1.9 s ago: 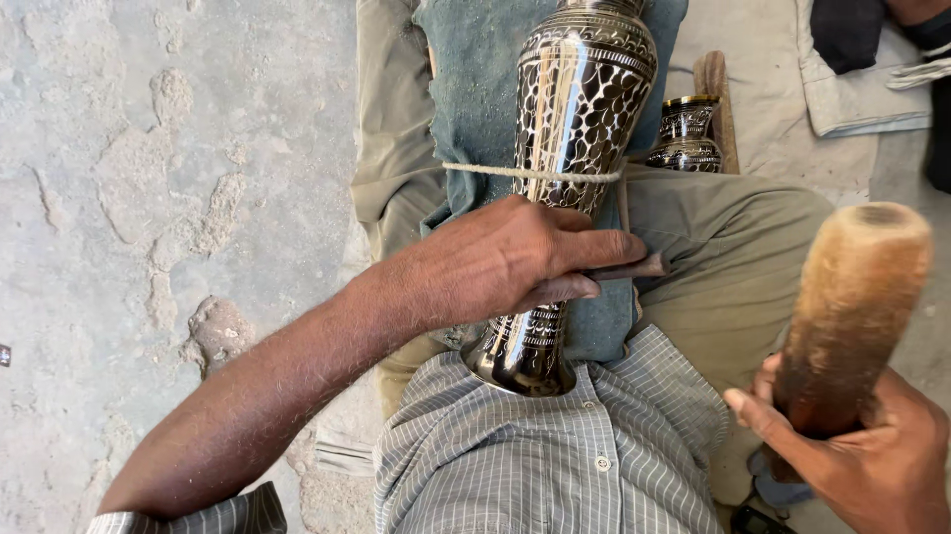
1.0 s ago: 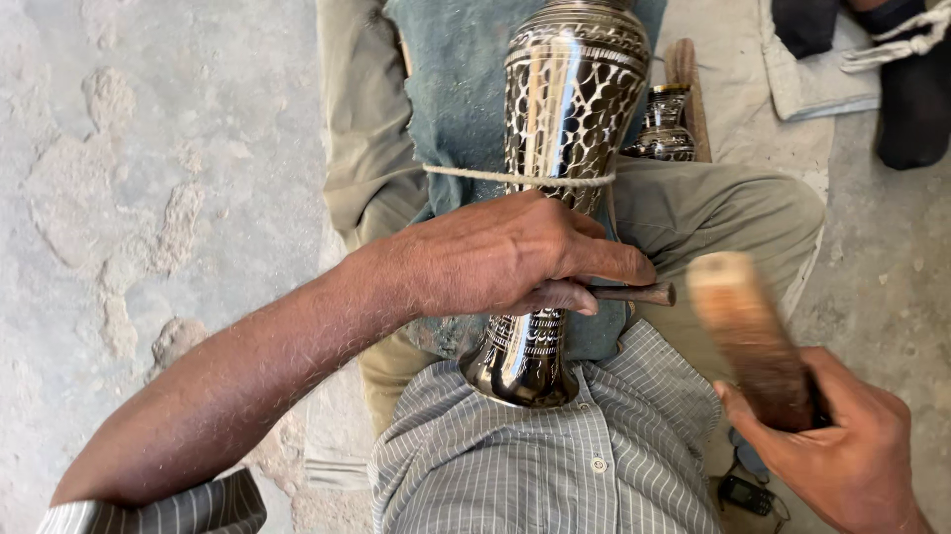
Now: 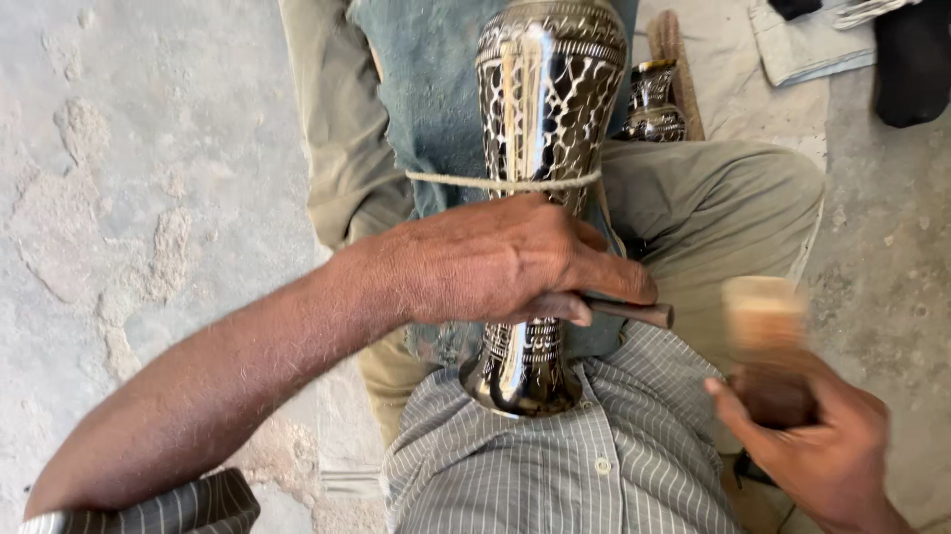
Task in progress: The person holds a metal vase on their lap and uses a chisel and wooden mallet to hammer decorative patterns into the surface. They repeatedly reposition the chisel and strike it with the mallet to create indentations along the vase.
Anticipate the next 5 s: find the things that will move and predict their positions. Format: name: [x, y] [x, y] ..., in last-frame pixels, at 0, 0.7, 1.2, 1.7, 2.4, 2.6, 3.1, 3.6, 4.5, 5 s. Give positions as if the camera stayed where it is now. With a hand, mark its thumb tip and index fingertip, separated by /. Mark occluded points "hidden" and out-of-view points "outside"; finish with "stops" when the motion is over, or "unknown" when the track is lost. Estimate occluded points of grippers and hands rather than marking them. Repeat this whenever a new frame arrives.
small metal chisel: [618, 309] [619, 314] [621, 314] [623, 312] [610, 317] [621, 231] [547, 204] [533, 258] [547, 241] [559, 247]
wooden stick mallet: [770, 363] [852, 421] [837, 423] [813, 334] [708, 368] [801, 341] [642, 281] [649, 322] [757, 180] [744, 188]
left hand: [596, 328]/[669, 298] [588, 335]/[658, 301] [582, 335]/[657, 303] [602, 337]/[682, 300] [583, 331]/[652, 314] [580, 229]/[587, 190] [552, 246]/[552, 181] [549, 284]/[539, 239] [552, 275]/[554, 215] [560, 283]/[564, 220]
right hand: [724, 401]/[751, 376] [772, 376]/[808, 358] [790, 409]/[763, 401] [735, 344]/[747, 337] [708, 377]/[735, 368] [714, 333]/[738, 320] [580, 360]/[582, 309] [645, 345]/[652, 268] [706, 257]/[704, 232] [702, 244]/[696, 207]

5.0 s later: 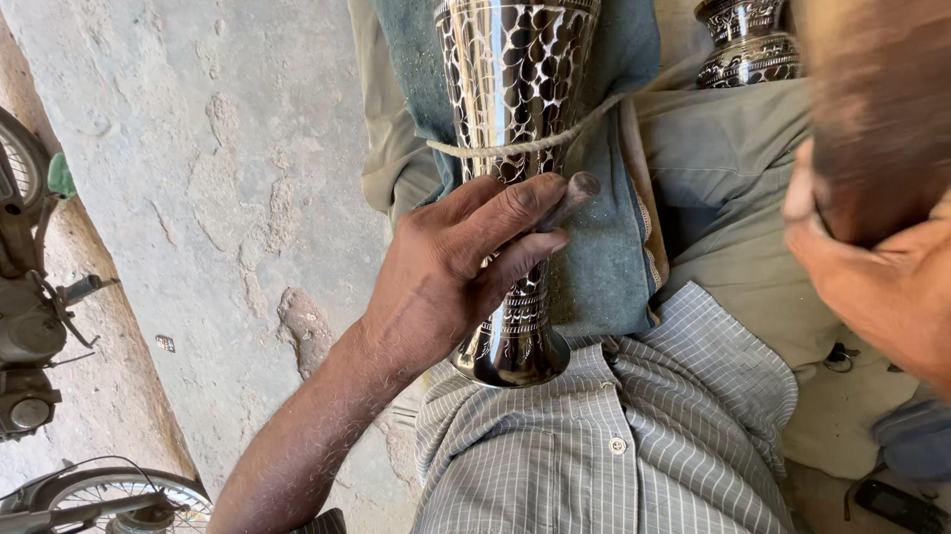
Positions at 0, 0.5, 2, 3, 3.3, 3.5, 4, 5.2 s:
small metal chisel: [560, 211] [561, 224] [588, 219] [579, 190] [520, 167] [548, 205] [605, 239] [465, 245]
wooden stick mallet: [880, 126] [787, 205] [905, 278] [949, 180] [846, 127] [856, 186] [894, 241] [864, 148]
left hand: [562, 251]/[566, 179] [564, 260]/[576, 182] [581, 248]/[607, 190] [568, 234]/[585, 165] [543, 219]/[542, 150] [549, 243]/[563, 187] [578, 264]/[631, 206] [490, 278]/[477, 250]
right hand: [804, 208]/[803, 157] [867, 271]/[857, 243] [838, 281]/[863, 258] [832, 173]/[906, 116] [778, 228]/[809, 177] [772, 238]/[808, 188] [758, 300]/[793, 273] [754, 203]/[786, 151]

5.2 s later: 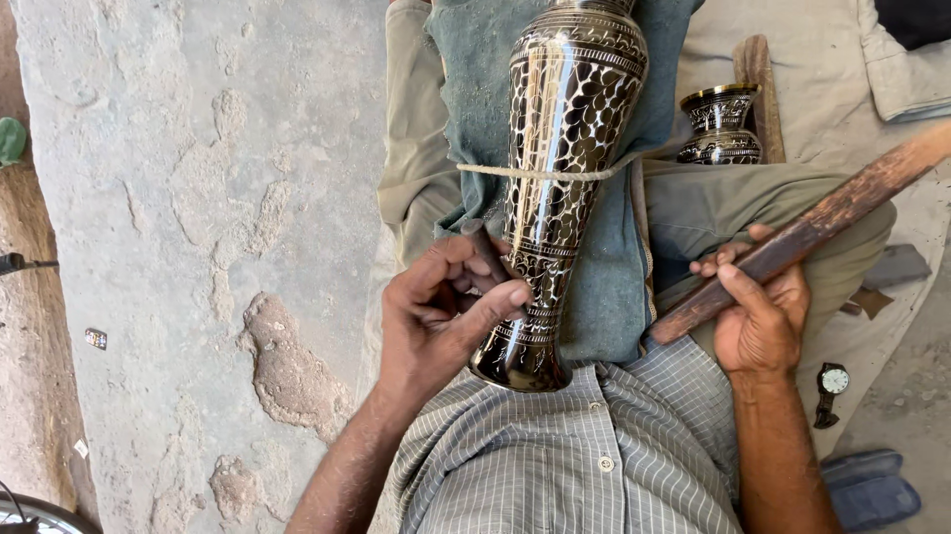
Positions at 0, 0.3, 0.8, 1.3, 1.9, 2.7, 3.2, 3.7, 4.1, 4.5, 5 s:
small metal chisel: [493, 261] [522, 265] [525, 264] [512, 273] [523, 264] [528, 266] [533, 274] [528, 262] [529, 261] [533, 250] [539, 265]
wooden stick mallet: [810, 230] [776, 224] [760, 222] [822, 236] [608, 213] [672, 187] [663, 245] [796, 203] [679, 220] [698, 189] [688, 247]
left hand: [513, 294]/[503, 268] [544, 287]/[526, 253] [542, 289]/[532, 244] [543, 286]/[523, 258] [538, 284]/[526, 240] [541, 290]/[535, 242] [545, 297]/[540, 254] [545, 284]/[531, 246] [544, 277]/[529, 239] [546, 280]/[538, 231] [552, 284]/[544, 233]
right hand: [724, 263]/[750, 224] [697, 263]/[729, 221] [687, 267]/[716, 227] [712, 320]/[744, 284] [716, 267]/[715, 207] [756, 287]/[745, 222] [740, 273]/[727, 213] [745, 273]/[743, 240] [775, 270]/[761, 222] [784, 280]/[765, 205] [770, 275]/[753, 220]

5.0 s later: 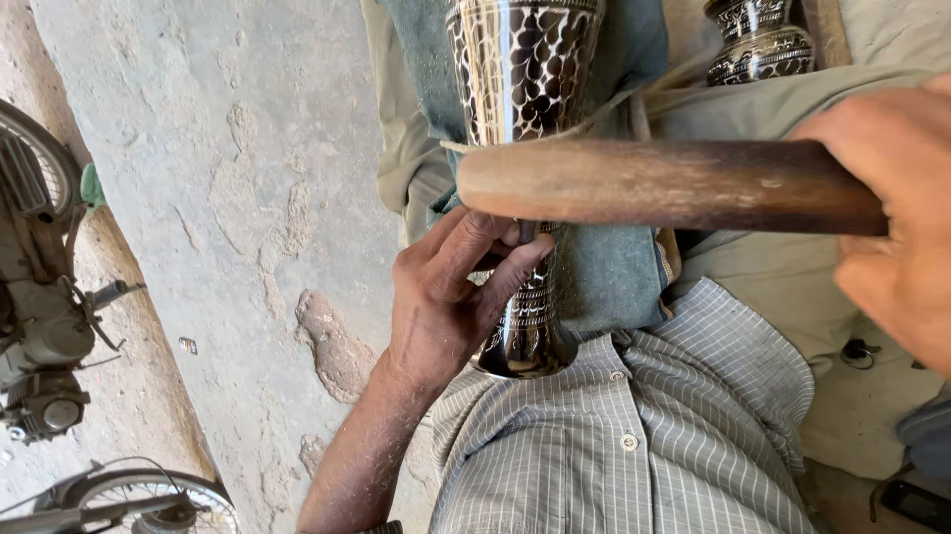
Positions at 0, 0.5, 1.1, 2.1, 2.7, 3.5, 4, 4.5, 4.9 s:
small metal chisel: [525, 234] [533, 221] [534, 233] [532, 205] [572, 221] [530, 215] [529, 228] [454, 181] [582, 217]
wooden stick mallet: [706, 185] [708, 168] [722, 186] [841, 55] [914, 105] outside [799, 153] outside outside
left hand: [544, 253]/[524, 200] [545, 258]/[534, 201] [547, 257]/[539, 209] [542, 245]/[528, 190] [562, 263]/[582, 196] [549, 246]/[535, 205] [547, 248]/[525, 207] [487, 203]/[473, 186] [577, 253]/[610, 183]
right hand: [815, 205]/[785, 140] [813, 206]/[817, 148] [857, 218]/[816, 187] [769, 164]/[775, 154] [803, 191]/[819, 186] [878, 220]/[907, 215] [919, 170]/[912, 137] [870, 226]/[888, 195] [821, 368]/[847, 272]

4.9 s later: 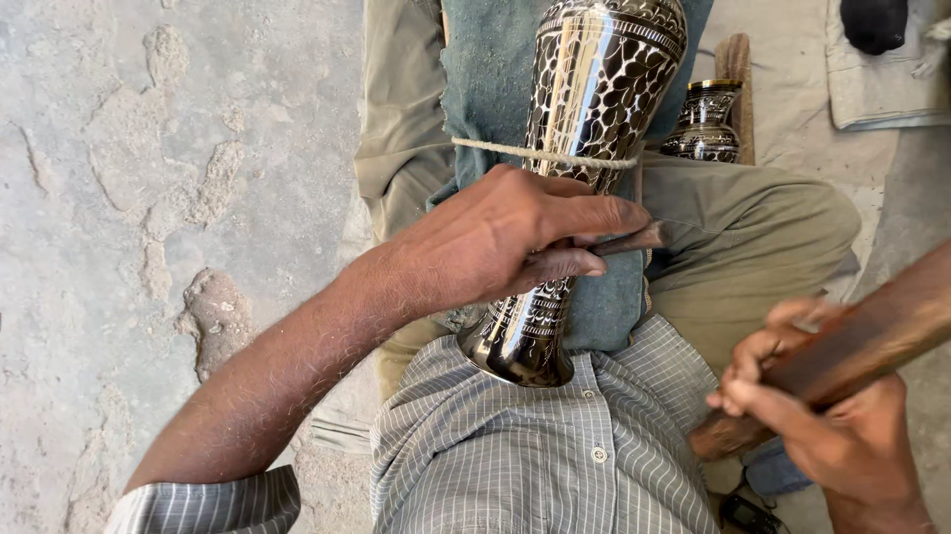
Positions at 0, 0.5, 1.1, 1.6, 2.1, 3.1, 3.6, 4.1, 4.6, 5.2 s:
tall black engraved metal vase: [580, 157] [580, 157] [580, 157] [580, 157] [580, 157] [580, 157] [580, 157] [580, 157] [580, 157] [562, 149]
small metal chisel: [615, 245] [647, 269] [655, 287] [664, 299] [661, 299] [660, 310] [656, 271] [631, 274] [600, 267] [437, 257]
wooden stick mallet: [847, 353] [865, 362] [795, 389] [891, 429] [881, 444] [787, 416] [834, 350] [818, 360] [737, 347] [681, 319]
left hand: [607, 276]/[644, 220] [620, 294]/[692, 249] [614, 312]/[696, 263] [611, 318]/[701, 279] [622, 328]/[730, 295] [618, 323]/[714, 309] [619, 292]/[686, 244] [602, 291]/[658, 256] [593, 292]/[623, 271] [464, 261]/[444, 241]
right hand: [747, 398]/[773, 325] [759, 413]/[790, 390] [749, 449]/[790, 424] [754, 425]/[840, 409] [753, 427]/[831, 426] [716, 439]/[754, 427] [730, 403]/[762, 377] [708, 379]/[728, 374] [677, 383]/[709, 342] [550, 360]/[569, 353]

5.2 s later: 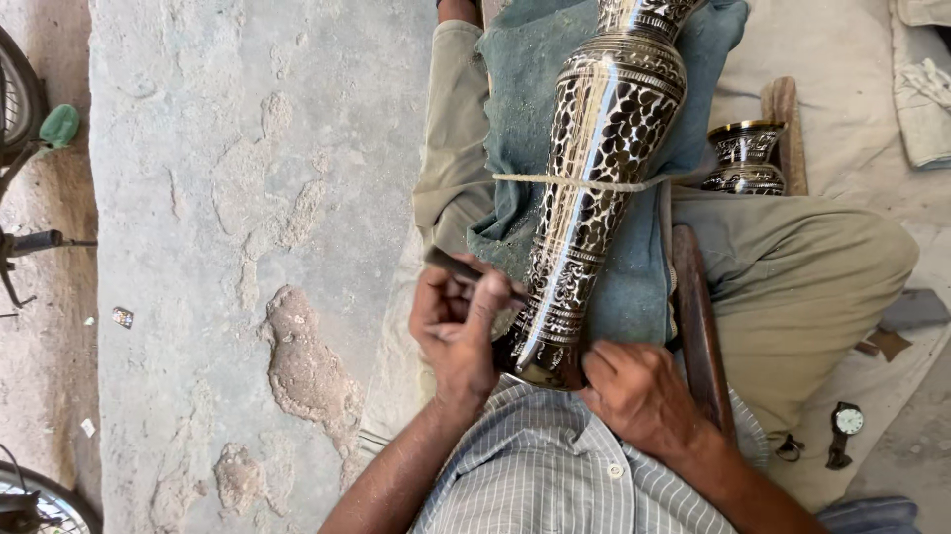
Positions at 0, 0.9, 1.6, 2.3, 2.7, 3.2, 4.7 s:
tall black engraved metal vase: [590, 181] [616, 179] stops
small metal chisel: [473, 276] [493, 261] [614, 238] hidden hidden hidden hidden
wooden stick mallet: [701, 338] [701, 338] [894, 319] [700, 263] [642, 255] [652, 236] [623, 216]
left hand: [496, 281]/[480, 263] [515, 284]/[498, 256] [614, 269]/[621, 216] [554, 280]/[515, 239] [537, 280]/[510, 260] [560, 266]/[538, 245] [562, 266]/[551, 255]
right hand: [584, 388]/[603, 380] [708, 415]/[765, 334] [794, 353]/[837, 314] [832, 300]/[834, 248] [793, 273]/[790, 218] [769, 294]/[769, 225] [796, 285]/[771, 212]

